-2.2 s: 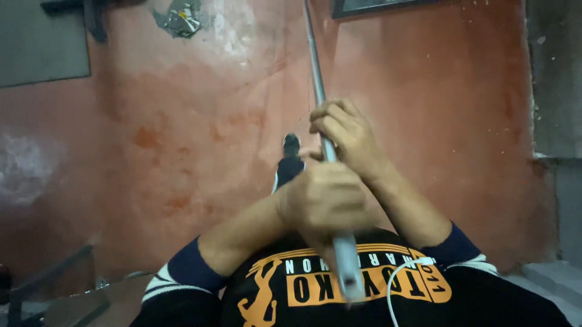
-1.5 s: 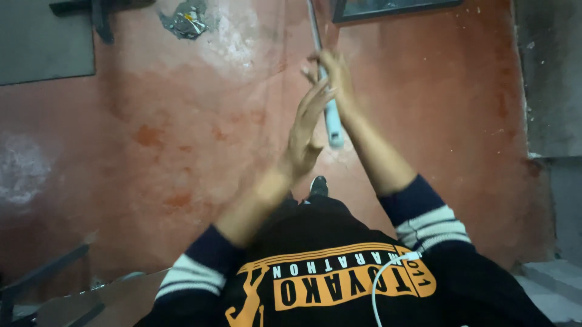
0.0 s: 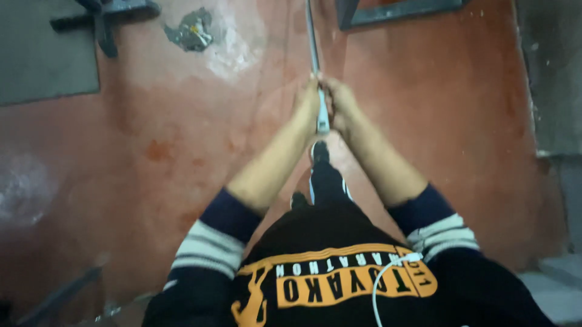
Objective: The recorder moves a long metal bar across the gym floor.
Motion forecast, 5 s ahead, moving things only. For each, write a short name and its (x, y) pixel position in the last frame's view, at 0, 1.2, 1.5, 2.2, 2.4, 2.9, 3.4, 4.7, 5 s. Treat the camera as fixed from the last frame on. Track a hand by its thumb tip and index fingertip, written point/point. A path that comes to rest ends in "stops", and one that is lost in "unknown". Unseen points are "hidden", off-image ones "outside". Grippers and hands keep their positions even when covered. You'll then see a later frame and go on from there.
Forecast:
long silver metal pole: (315, 62) (303, 42) (307, 34) (297, 82) (294, 110) (329, 113) (360, 122) (307, 144) (288, 110)
left hand: (316, 82)/(325, 97) (310, 140)/(299, 126) (315, 102)/(305, 95) (296, 154)/(289, 144) (290, 213)/(283, 196) (343, 173)/(324, 155) (380, 174)/(359, 157) (337, 205)/(335, 203) (327, 180)/(324, 175)
right hand: (325, 85)/(320, 86) (300, 83)/(299, 80) (308, 59)/(305, 62) (297, 108)/(293, 109) (291, 160)/(287, 163) (330, 119)/(328, 127) (360, 118)/(356, 125) (304, 151)/(304, 159) (284, 112)/(287, 120)

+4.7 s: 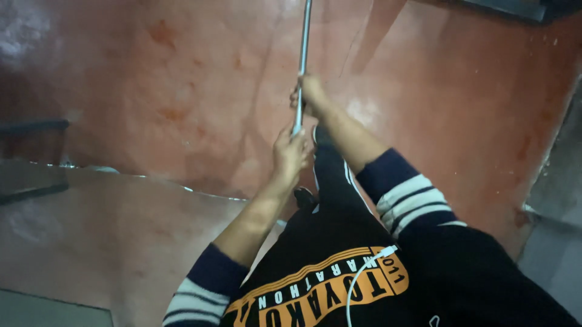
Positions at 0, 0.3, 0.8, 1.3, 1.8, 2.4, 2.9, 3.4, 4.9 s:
long silver metal pole: (303, 64) (299, 18) outside outside outside outside outside outside outside
left hand: (301, 134)/(301, 132) (302, 104)/(303, 99) (276, 36)/(279, 37) outside outside outside outside outside outside
right hand: (299, 78)/(295, 87) (297, 27)/(296, 36) outside outside outside outside outside outside outside

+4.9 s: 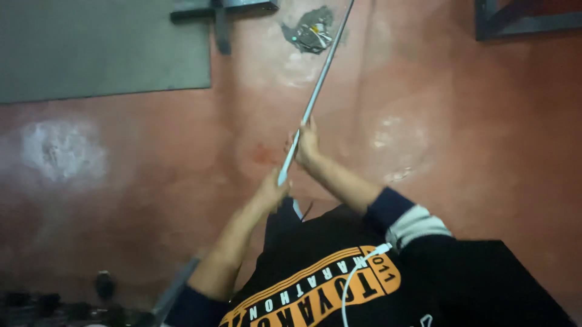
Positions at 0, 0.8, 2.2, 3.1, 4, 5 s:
long silver metal pole: (316, 93) (258, 19) (148, 51) (69, 77) outside outside
left hand: (290, 180)/(282, 174) (226, 96)/(219, 91) (74, 106)/(94, 87) outside/(5, 79) outside outside
right hand: (302, 120)/(306, 112) (256, 45)/(252, 49) (142, 74)/(141, 73) (66, 86)/(61, 84) (5, 75)/(5, 74) outside

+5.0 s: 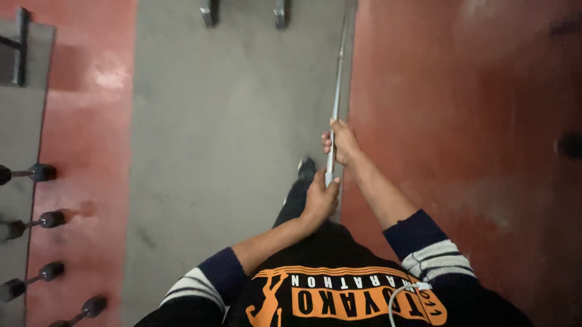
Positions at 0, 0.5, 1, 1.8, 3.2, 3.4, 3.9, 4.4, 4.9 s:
long silver metal pole: (337, 91) (329, 139) (303, 151) (292, 135) (306, 148) (322, 150) (321, 166) (328, 219) (299, 256)
left hand: (339, 182)/(332, 170) (340, 231)/(336, 228) (311, 233)/(310, 235) (307, 214)/(307, 215) (296, 231)/(296, 227) (309, 237)/(305, 232) (317, 258)/(315, 251) (336, 309)/(332, 302) outside
right hand: (333, 121)/(330, 124) (328, 170)/(326, 173) (305, 172)/(303, 175) (295, 157)/(294, 161) (297, 176)/(299, 165) (313, 182)/(312, 177) (316, 196)/(314, 192) (320, 247)/(322, 242) (294, 289)/(297, 278)

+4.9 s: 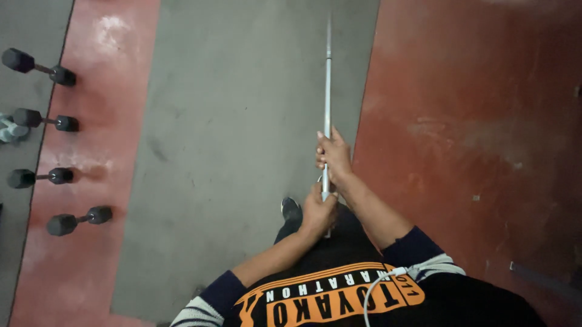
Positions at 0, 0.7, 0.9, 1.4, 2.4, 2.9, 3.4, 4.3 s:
long silver metal pole: (328, 100) (307, 97) (306, 104) (302, 100) (305, 104) (308, 100) (328, 109) (362, 59)
left hand: (336, 193)/(332, 188) (318, 172)/(314, 172) (318, 188)/(316, 184) (314, 173)/(312, 175) (320, 167)/(316, 176) (318, 162)/(313, 175) (342, 189)/(335, 189) (382, 88)/(376, 91)
right hand: (320, 135)/(322, 129) (302, 114)/(303, 111) (301, 125)/(300, 123) (302, 114)/(302, 117) (307, 111)/(308, 117) (304, 112)/(304, 110) (323, 119)/(323, 104) (358, 21)/(356, 35)

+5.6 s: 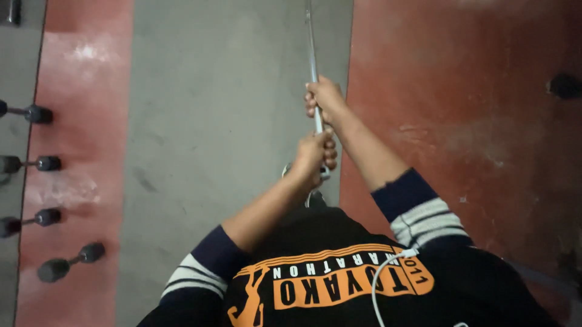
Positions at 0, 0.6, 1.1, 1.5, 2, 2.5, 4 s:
long silver metal pole: (314, 73) (308, 84) (310, 103) (318, 138) (282, 165) (239, 142) (201, 62)
left hand: (330, 136)/(326, 142) (326, 155)/(322, 169) (325, 176)/(322, 185) (334, 207)/(330, 212) (296, 235)/(293, 237) (256, 200)/(254, 202) (205, 114)/(202, 122)
right hand: (308, 90)/(309, 88) (303, 110)/(305, 107) (305, 130)/(306, 127) (310, 157)/(313, 152) (274, 182)/(277, 167) (235, 146)/(236, 134) (206, 64)/(208, 65)

